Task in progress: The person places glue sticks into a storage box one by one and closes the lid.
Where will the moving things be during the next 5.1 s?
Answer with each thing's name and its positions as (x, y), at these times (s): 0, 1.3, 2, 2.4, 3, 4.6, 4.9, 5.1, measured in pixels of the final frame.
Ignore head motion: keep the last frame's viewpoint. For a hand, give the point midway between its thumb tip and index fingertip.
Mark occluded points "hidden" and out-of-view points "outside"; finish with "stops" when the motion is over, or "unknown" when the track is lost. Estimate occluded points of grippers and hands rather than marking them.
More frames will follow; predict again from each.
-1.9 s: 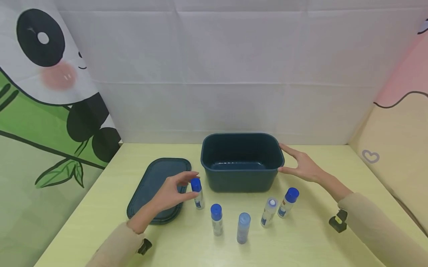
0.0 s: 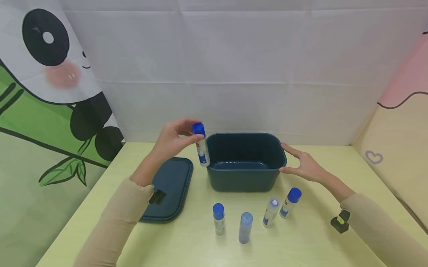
white glue stick with blue cap: (201, 145) (222, 152) stops
white glue stick with blue cap: (219, 219) (219, 219) (219, 219) (219, 219) (219, 219) (219, 219) (218, 207) (216, 196)
left hand: (197, 130) (220, 144) (219, 148) (219, 146) (211, 141) (217, 210) (214, 196) (213, 185)

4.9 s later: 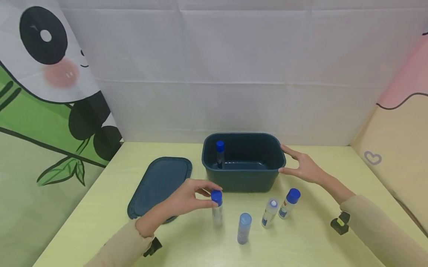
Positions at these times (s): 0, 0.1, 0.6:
white glue stick with blue cap: (217, 208) (215, 197) hidden
left hand: (214, 197) (212, 185) unknown

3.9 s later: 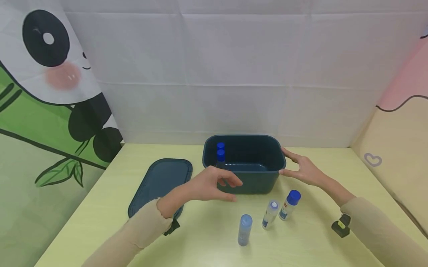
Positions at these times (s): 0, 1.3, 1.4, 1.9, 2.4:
light blue glue stick: (245, 230) (248, 216) (247, 214) (236, 165) (239, 147)
left hand: (233, 192) (244, 208) (244, 206) (234, 154) (237, 133)

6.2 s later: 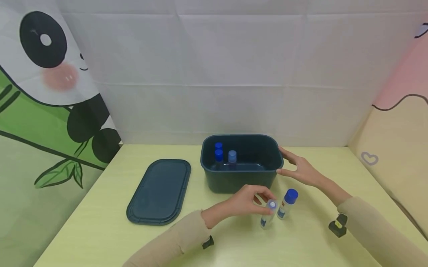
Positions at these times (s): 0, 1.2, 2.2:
white glue stick with clear cap: (268, 214) (250, 178) (234, 129)
left hand: (268, 206) (248, 165) (232, 116)

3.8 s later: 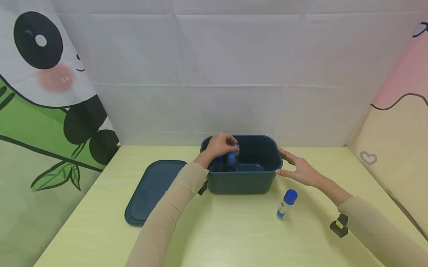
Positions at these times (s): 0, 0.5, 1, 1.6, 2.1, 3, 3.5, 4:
white glue stick with wide blue cap: (287, 205) (287, 205) (287, 205) (287, 205) (287, 204) (284, 211) (266, 176) (252, 153)
left hand: (232, 147) (232, 145) (238, 141) (276, 188) (286, 198) (281, 202) (262, 164) (251, 141)

